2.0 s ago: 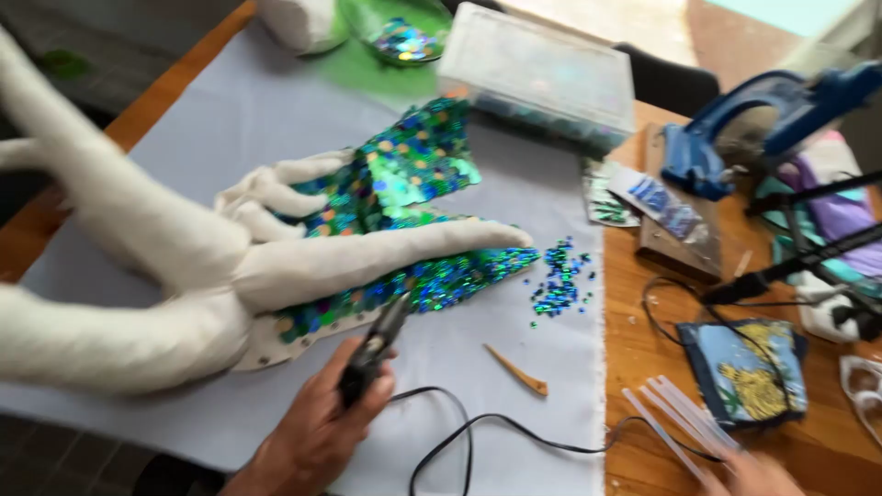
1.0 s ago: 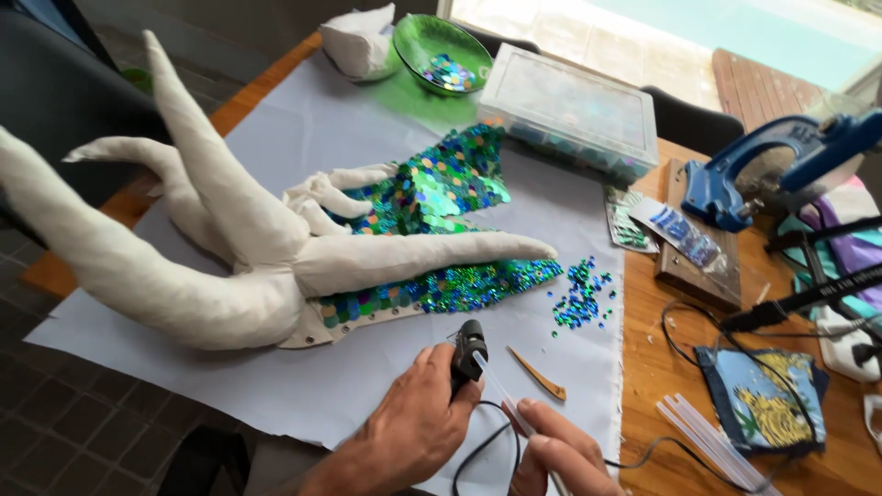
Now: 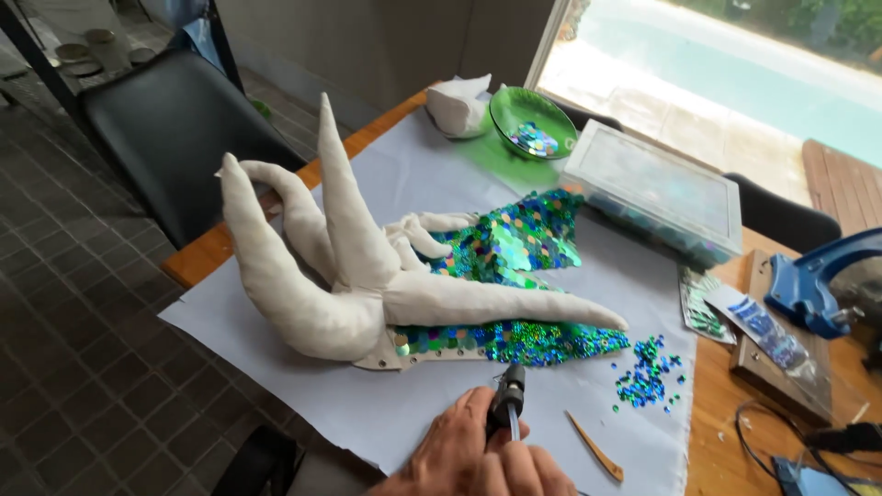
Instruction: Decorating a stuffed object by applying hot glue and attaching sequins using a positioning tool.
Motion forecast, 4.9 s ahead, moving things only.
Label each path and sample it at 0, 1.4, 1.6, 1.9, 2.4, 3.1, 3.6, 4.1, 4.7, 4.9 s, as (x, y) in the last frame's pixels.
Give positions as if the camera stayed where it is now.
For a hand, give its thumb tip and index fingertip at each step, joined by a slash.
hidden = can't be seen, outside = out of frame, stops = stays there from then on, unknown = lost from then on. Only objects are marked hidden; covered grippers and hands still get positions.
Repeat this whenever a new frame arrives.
black hot glue gun: (507, 400) (546, 412) (538, 414) (533, 409) (504, 401) (480, 400) (505, 397) (503, 409) (497, 416) (495, 416)
long translucent glue stick: (515, 438) hidden hidden hidden (364, 411) (331, 416) (385, 424) (356, 404) (344, 399) (345, 398)
left hand: (516, 429)/(498, 419) (513, 385)/(477, 423) (503, 391)/(470, 429) (495, 383)/(472, 421) (446, 377)/(456, 420) (426, 400)/(449, 385) (464, 397)/(480, 386) (448, 401)/(454, 394) stops

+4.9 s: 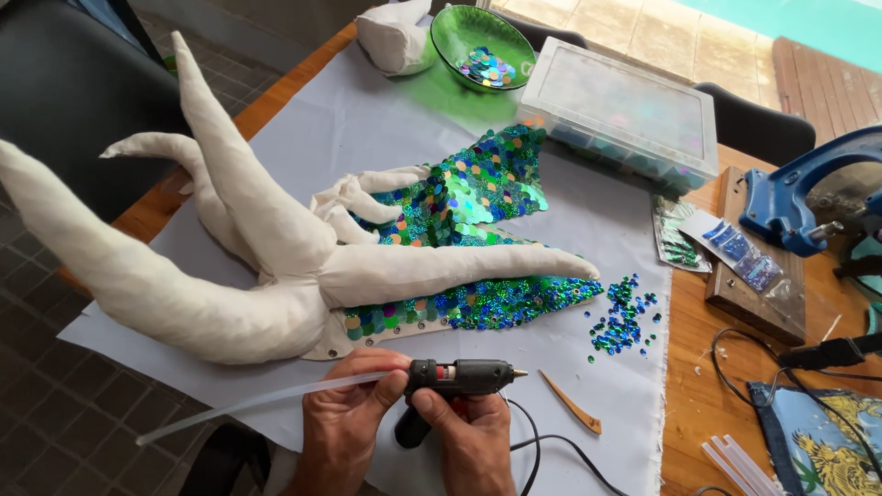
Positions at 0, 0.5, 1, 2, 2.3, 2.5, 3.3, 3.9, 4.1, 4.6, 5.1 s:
black hot glue gun: (456, 379) (453, 373) (439, 356) (457, 354) (525, 350) (558, 343) outside (458, 384) (417, 378) (383, 352) (374, 349)
long translucent glue stick: (269, 398) (266, 425) (298, 469) (345, 441) (272, 446) (409, 316) (744, 471) (642, 482) stops
pointed wooden positioning tool: (572, 404) (572, 404) (572, 404) (572, 404) (572, 404) (572, 404) (572, 404) (572, 404) (567, 389) (655, 294) (650, 314)
left hand: (402, 375)/(405, 368) (410, 387)/(414, 364) (400, 386)/(404, 361) (389, 416)/(372, 416) (368, 393)/(391, 394) (388, 393)/(395, 391) (622, 456)/(632, 444) (495, 423)/(506, 374) (439, 413)/(458, 386) (404, 376)/(427, 364) (397, 374)/(417, 354)
right hand: (419, 393)/(424, 372) (419, 387)/(424, 363) (404, 397)/(433, 357) (442, 406)/(474, 355) (513, 381)/(497, 365) (561, 363)/(532, 360) outside (540, 430)/(533, 435) (568, 402)/(571, 382) (671, 309)/(652, 283) (625, 316)/(619, 310)

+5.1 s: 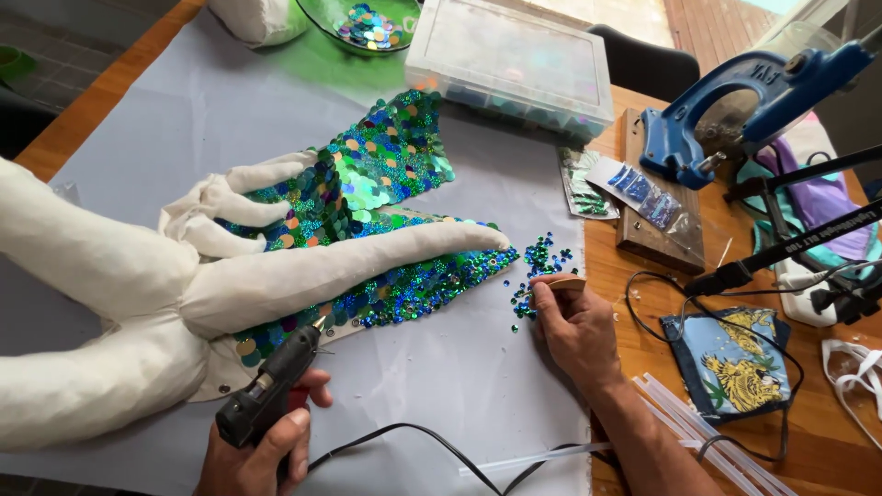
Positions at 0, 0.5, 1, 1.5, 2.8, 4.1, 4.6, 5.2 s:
black hot glue gun: (271, 384) (279, 384) (289, 382) (302, 362) (299, 366) (295, 362) (307, 346) (316, 345)
pointed wooden positioning tool: (562, 284) (547, 296) (565, 292) (546, 296) (520, 313) (497, 310) (457, 311) (456, 311)
small blue sequin: hidden hidden hidden hidden (486, 319) (452, 336) (410, 332) (413, 331)
left hand: (302, 407)/(327, 376) (304, 409)/(332, 373) (315, 405)/(337, 386) (322, 389)/(342, 382) (318, 393)/(340, 382) (318, 390)/(331, 382) (330, 378)/(320, 407) (325, 391)/(305, 424)
right hand: (539, 289)/(533, 284) (527, 298)/(522, 290) (542, 289)/(535, 290) (527, 300)/(518, 300) (505, 320)/(498, 315) (480, 316)/(467, 319) (436, 317)/(425, 320) (437, 316)/(426, 320)

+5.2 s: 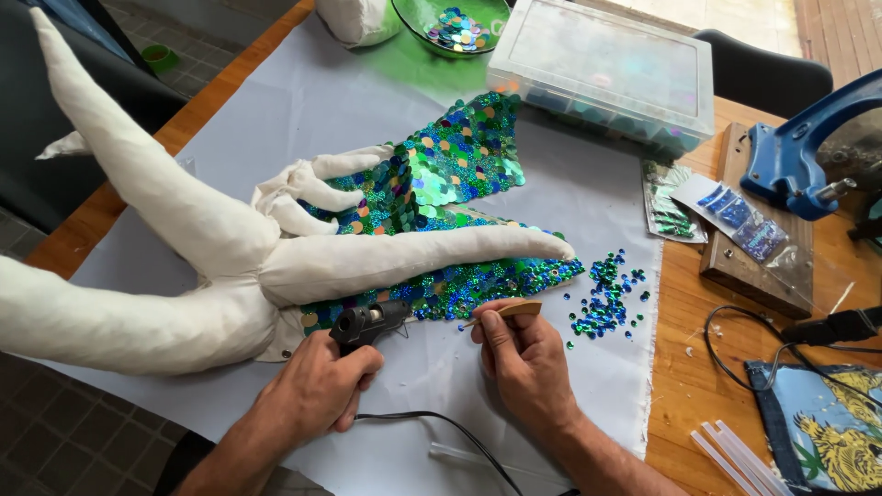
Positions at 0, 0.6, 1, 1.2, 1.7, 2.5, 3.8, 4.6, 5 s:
black hot glue gun: (368, 324) (370, 321) (374, 321) (371, 319) (365, 322) (345, 345) (392, 357) (414, 371) (401, 371)
long translucent glue stick: (503, 466) (503, 466) (503, 466) (503, 466) (503, 466) (503, 466) hidden outside outside
pointed wooden positioning tool: (507, 313) (507, 312) (508, 310) (508, 311) (509, 311) (550, 444) hidden (415, 489) (354, 472)
small blue sequin: (462, 327) (461, 327) (462, 327) (460, 327) (461, 326) (535, 388) hidden (423, 455) (359, 437)
left hand: (371, 368)/(349, 396) (380, 358)/(363, 386) (373, 365)/(339, 401) (378, 361)/(348, 391) (372, 359)/(373, 377) (353, 377)/(382, 370) (392, 396)/(418, 382) (415, 401)/(413, 408) (400, 404)/(387, 357)
right hand: (488, 315)/(477, 317) (486, 315)/(476, 317) (487, 316)/(477, 316) (487, 316)/(476, 316) (488, 316)/(476, 316) (532, 452)/(518, 426) unknown

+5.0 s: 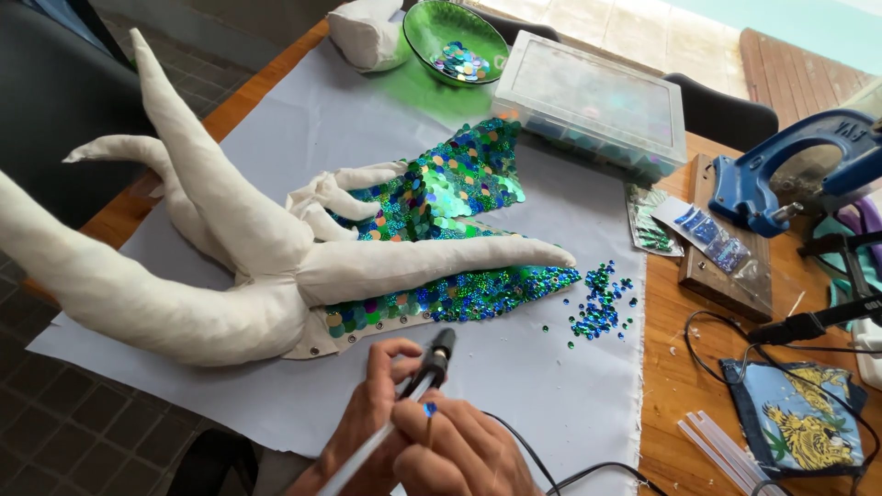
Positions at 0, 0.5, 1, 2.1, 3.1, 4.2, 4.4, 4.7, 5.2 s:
black hot glue gun: (433, 365) (419, 351) (379, 349) (397, 331) (401, 322) (394, 317) (394, 317) (393, 320) (392, 324)
long translucent glue stick: (356, 462) (343, 437) (257, 426) (290, 378) (288, 370) (264, 370) (264, 366) (264, 370) (220, 406)
pointed wooden positioning tool: (427, 437) (411, 446) (531, 363) (522, 358) (523, 359) (476, 316) (474, 315) stops
small blue sequin: (430, 408) (412, 419) (535, 299) (515, 305) (515, 306) (442, 305) (437, 304) (431, 300) (427, 303)
left hand: (434, 395)/(418, 353) (414, 395)/(422, 347) (393, 371)/(395, 375) (413, 340)/(401, 383) (418, 333)/(407, 365) (411, 329)/(411, 363) (411, 328)/(411, 362) (409, 332)/(409, 365) (407, 335)/(405, 365)
right hand: (399, 456)/(412, 467) (380, 445)/(394, 465) (493, 358)/(512, 357) (487, 356)/(506, 355) (489, 357)/(505, 354) (459, 313)/(456, 314) (458, 314)/(454, 313) stops

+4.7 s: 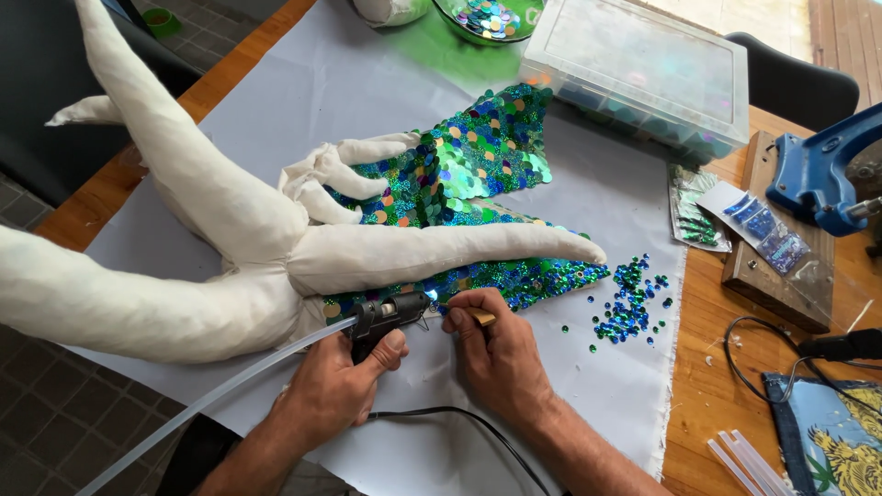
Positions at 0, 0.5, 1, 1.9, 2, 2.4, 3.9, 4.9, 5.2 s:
black hot glue gun: (387, 316) (386, 320) (373, 330) (377, 347) (378, 349) (376, 339) (398, 317) (344, 358) (344, 353)
long translucent glue stick: (207, 400) (194, 419) (207, 430) (198, 442) (201, 441) (198, 425) (221, 404) (238, 417) (230, 416)
pointed wooden positioning tool: (477, 314) (473, 317) (495, 311) (516, 362) (550, 356) (534, 320) (530, 320) (648, 368) (622, 355)
left hand: (403, 332)/(404, 365) (401, 335)/(399, 365) (388, 345)/(403, 365) (388, 369)/(398, 392) (390, 368)/(398, 394) (390, 356)/(348, 418) (413, 333)/(402, 314) (360, 383)/(388, 361) (355, 378)/(387, 357)
right hand: (459, 313)/(453, 310) (455, 315)/(450, 310) (475, 308)/(470, 306) (505, 362)/(497, 362) (557, 352)/(540, 355) (519, 314)/(510, 316) (516, 314)/(505, 317) (638, 362)/(634, 358) (609, 353)/(607, 344)

